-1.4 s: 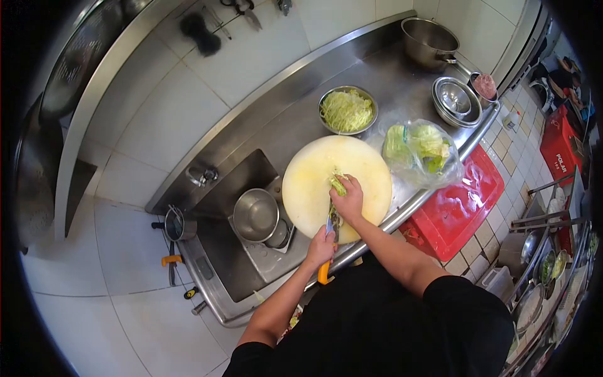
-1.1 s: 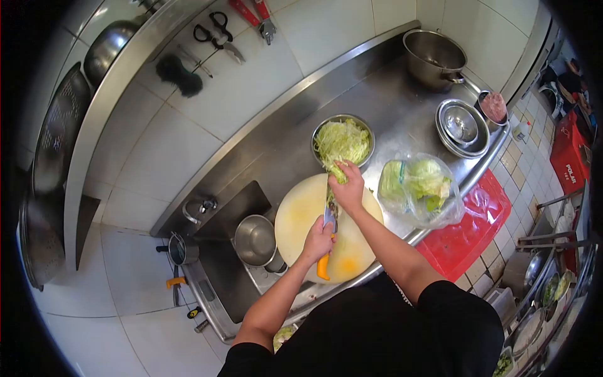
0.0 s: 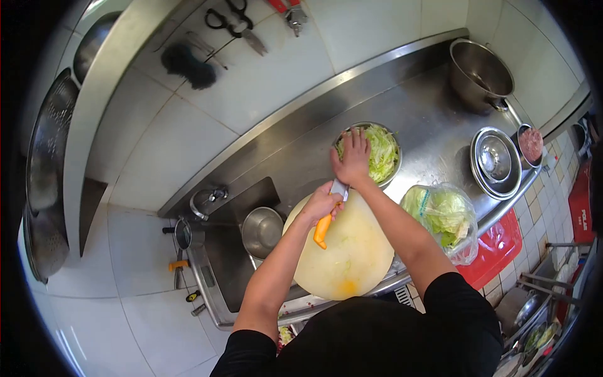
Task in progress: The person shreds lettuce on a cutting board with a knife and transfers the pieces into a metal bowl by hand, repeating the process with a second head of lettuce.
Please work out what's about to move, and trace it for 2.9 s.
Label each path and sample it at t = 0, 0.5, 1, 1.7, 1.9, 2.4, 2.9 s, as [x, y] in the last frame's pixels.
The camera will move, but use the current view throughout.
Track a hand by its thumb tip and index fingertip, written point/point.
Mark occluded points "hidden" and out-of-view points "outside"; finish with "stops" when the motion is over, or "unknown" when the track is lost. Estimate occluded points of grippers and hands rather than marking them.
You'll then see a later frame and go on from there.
knife with orange handle: [336, 198] [288, 262] [282, 279] [341, 283] [344, 249] [333, 209] [319, 255]
left hand: [342, 195]/[344, 191] [283, 270]/[289, 274] [280, 283]/[286, 285] [341, 286]/[340, 288] [351, 255]/[350, 251] [334, 218]/[337, 213] [317, 281]/[311, 268]
right hand: [333, 150]/[346, 130] [333, 204]/[331, 183] [355, 249]/[371, 231] [352, 247]/[368, 235] [359, 198]/[368, 185] [330, 141]/[338, 129] [394, 165]/[398, 165]

